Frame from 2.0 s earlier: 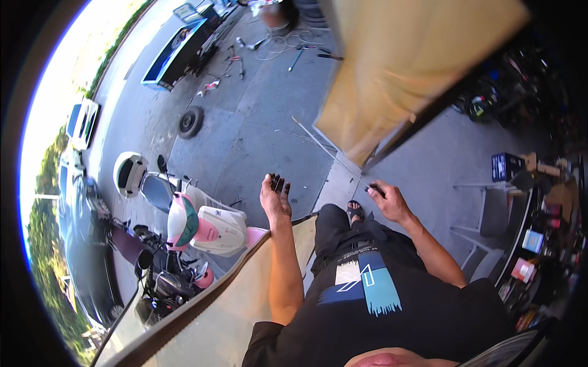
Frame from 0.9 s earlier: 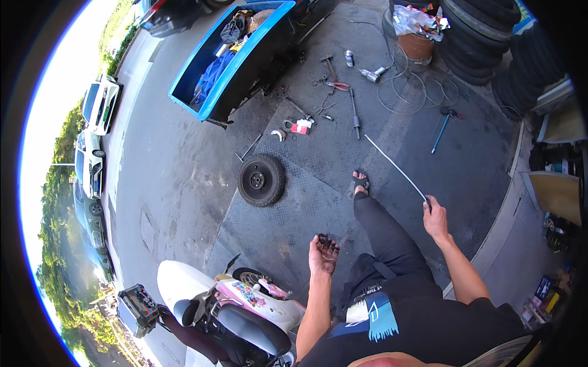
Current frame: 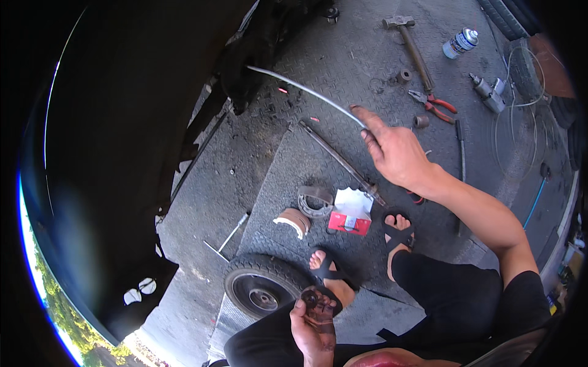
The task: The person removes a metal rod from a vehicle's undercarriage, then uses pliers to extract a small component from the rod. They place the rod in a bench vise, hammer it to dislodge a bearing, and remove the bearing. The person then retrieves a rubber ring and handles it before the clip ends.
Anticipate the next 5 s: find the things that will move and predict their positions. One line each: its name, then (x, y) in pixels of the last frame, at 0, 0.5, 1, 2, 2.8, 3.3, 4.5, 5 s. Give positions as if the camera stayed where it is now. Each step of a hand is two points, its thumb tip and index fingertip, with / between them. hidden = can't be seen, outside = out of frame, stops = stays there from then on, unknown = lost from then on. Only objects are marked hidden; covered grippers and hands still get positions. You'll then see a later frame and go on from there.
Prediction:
long flexible magnetic pickup tool with red-black handle: (354, 117) (289, 91) (296, 97) (407, 165) (371, 186) (376, 186) (362, 190) (350, 199)
small dark metal bearing ring: (311, 299) (315, 272) (317, 275) (292, 156) hidden hidden hidden hidden
left hand: (297, 303)/(313, 293) (302, 279)/(315, 262) (304, 280)/(316, 265) (288, 133)/(298, 138) (277, 143)/(278, 147) (270, 154)/(268, 156) (268, 152)/(276, 154) (268, 162)/(263, 163)
right hand: (366, 135)/(356, 109) (289, 96)/(286, 82) (302, 108)/(300, 96) (449, 222)/(437, 215) (425, 228)/(421, 220) (425, 224)/(421, 218) (413, 226)/(408, 218) (403, 224)/(398, 215)

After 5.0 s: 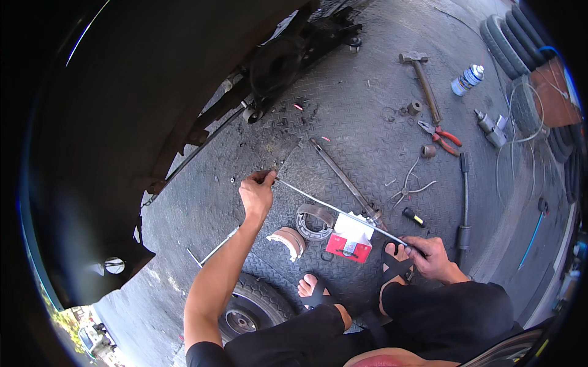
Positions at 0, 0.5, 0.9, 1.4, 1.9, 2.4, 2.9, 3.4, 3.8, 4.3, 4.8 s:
long flexible magnetic pickup tool with red-black handle: (354, 218) (381, 143) (317, 88) (319, 77) (310, 86) (315, 87) (337, 101) (379, 142) (401, 195) (383, 214) (380, 185)
small dark metal bearing ring: hidden hidden (264, 229) hidden hidden hidden hidden (274, 221) hidden hidden hidden
left hand: (272, 172)/(267, 174) (270, 203)/(267, 213) (261, 217)/(264, 222) (263, 229)/(266, 232) (267, 229)/(270, 231) (266, 226)/(271, 228) (270, 225)/(274, 229) (273, 206)/(279, 208) (304, 161)/(303, 152) (295, 173)/(283, 158) (273, 178)/(273, 187)
right hand: (408, 248)/(402, 238) (407, 178)/(403, 170) (325, 95)/(323, 90) (322, 80)/(315, 87) (314, 90)/(307, 91) (322, 92)/(318, 93) (343, 107)/(340, 103) (406, 168)/(392, 167) (440, 244)/(428, 250) (426, 253)/(414, 260) (419, 216)/(407, 220)

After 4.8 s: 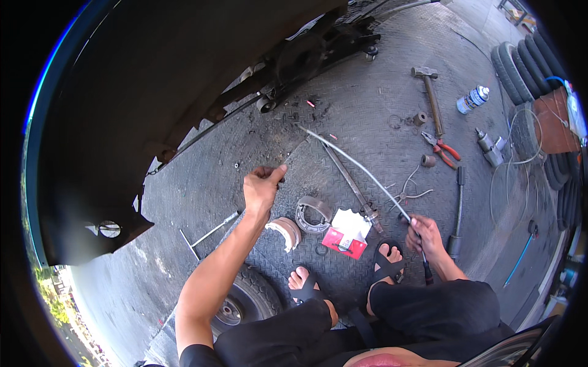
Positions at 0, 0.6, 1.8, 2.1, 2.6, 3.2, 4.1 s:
long flexible magnetic pickup tool with red-black handle: (381, 185) (385, 134) (340, 83) (339, 91) (391, 199) (377, 221) (473, 222)
small dark metal bearing ring: hidden (267, 204) (249, 222) (255, 214) hidden hidden hidden
left hand: (281, 165)/(279, 175) (264, 190)/(268, 196) (246, 205)/(254, 210) (248, 194)/(261, 203) (288, 177)/(296, 173) (284, 163)/(285, 162) (289, 173)/(288, 174)
right hand: (415, 219)/(403, 222) (402, 172)/(396, 172) (338, 84)/(335, 85) (333, 91)/(329, 95) (426, 241)/(414, 246) (417, 257)/(406, 263) (482, 263)/(476, 261)

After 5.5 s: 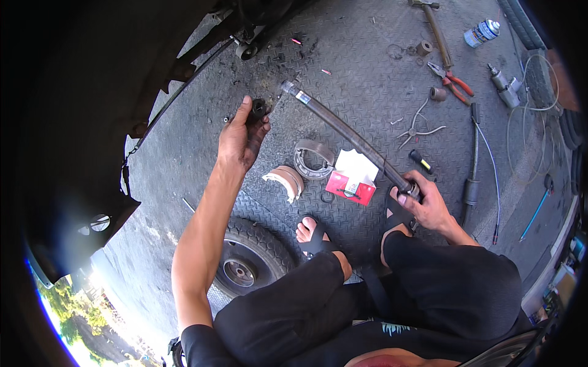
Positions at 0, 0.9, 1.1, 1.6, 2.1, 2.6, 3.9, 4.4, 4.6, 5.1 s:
steel axle shaft with ball bearing: (352, 138) (338, 157) (338, 159) (339, 157) (341, 150) (342, 153) (311, 152) (321, 159) (331, 172) (328, 172)
small dark metal bearing ring: (258, 107) (273, 120) (275, 124) (284, 124) (285, 117) (291, 120) (188, 90) (226, 99) (260, 121) (275, 135)
left hand: (246, 99)/(258, 106) (262, 116)/(272, 115) (271, 122)/(275, 120) (275, 122)/(278, 114) (282, 134)/(279, 98) (287, 134)/(285, 113) (346, 168)/(337, 140) (304, 139)/(308, 135) (289, 136)/(298, 141) (290, 140)/(302, 146)
right hand: (397, 198)/(402, 183) (398, 213)/(405, 188) (397, 215)/(403, 191) (398, 215)/(405, 190) (402, 218)/(409, 189) (404, 218)/(409, 192) (385, 218)/(374, 176) (381, 223)/(370, 171) (380, 224)/(369, 168) (367, 216)/(370, 163)

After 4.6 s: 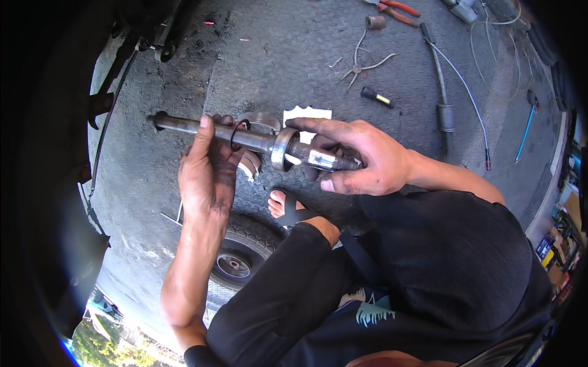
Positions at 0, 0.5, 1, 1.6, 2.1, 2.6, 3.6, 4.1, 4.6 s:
steel axle shaft with ball bearing: (257, 141) (254, 143) (267, 156) (284, 159) (262, 142) (222, 134) (152, 176) (194, 163) (192, 189)
small dark metal bearing ring: (161, 121) (183, 127) (222, 137) hidden hidden hidden hidden hidden hidden
bare metal circlip pliers: (357, 68) (357, 68) (357, 68) (357, 68) (357, 68) (357, 68) (357, 68) (342, 66) (366, 69)
left hand: (203, 121)/(216, 122) (211, 124)/(226, 124) (239, 124)/(259, 127) (258, 121)/(280, 139) (281, 150)/(264, 106) (287, 136)/(267, 117) (206, 153)/(180, 162) (235, 157)/(213, 158) (240, 164)/(216, 170)
right hand: (325, 183)/(295, 123) (306, 178)/(279, 118) (301, 183)/(266, 121) (295, 190)/(274, 128) (282, 192)/(218, 107) (236, 187)/(189, 107) (383, 61)/(357, 45) (372, 90)/(357, 48) (386, 95)/(386, 62)

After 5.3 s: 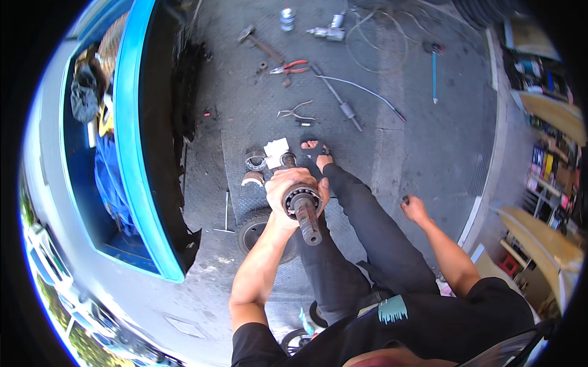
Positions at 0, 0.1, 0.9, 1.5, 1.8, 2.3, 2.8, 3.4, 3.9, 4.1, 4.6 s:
steel axle shaft with ball bearing: (301, 199) (350, 223) (535, 277) (532, 286) (532, 281) (536, 274) (525, 288) (512, 291) (509, 283) stops
yellowish plastic door curtain panel: hidden hidden (527, 317) (539, 327) (533, 318) (514, 335) (515, 332) hidden hidden hidden hidden
left hand: (323, 180)/(312, 184) (377, 197)/(367, 204) (530, 283)/(532, 279) (528, 292)/(530, 289) (529, 286)/(530, 283) (533, 277)/(534, 276) (522, 290)/(523, 289) (509, 293)/(511, 292) (506, 285)/(507, 283) (506, 283)/(508, 282) (506, 280)/(507, 279)
right hand: (402, 203)/(405, 200) (414, 238)/(416, 239) (420, 293)/(416, 292) (517, 289)/(519, 289) (514, 281)/(515, 280) (486, 297)/(484, 296) (480, 291)/(479, 290) (487, 308)/(486, 309) (487, 312)/(486, 313) (482, 315)/(481, 316) (488, 311)/(487, 313)

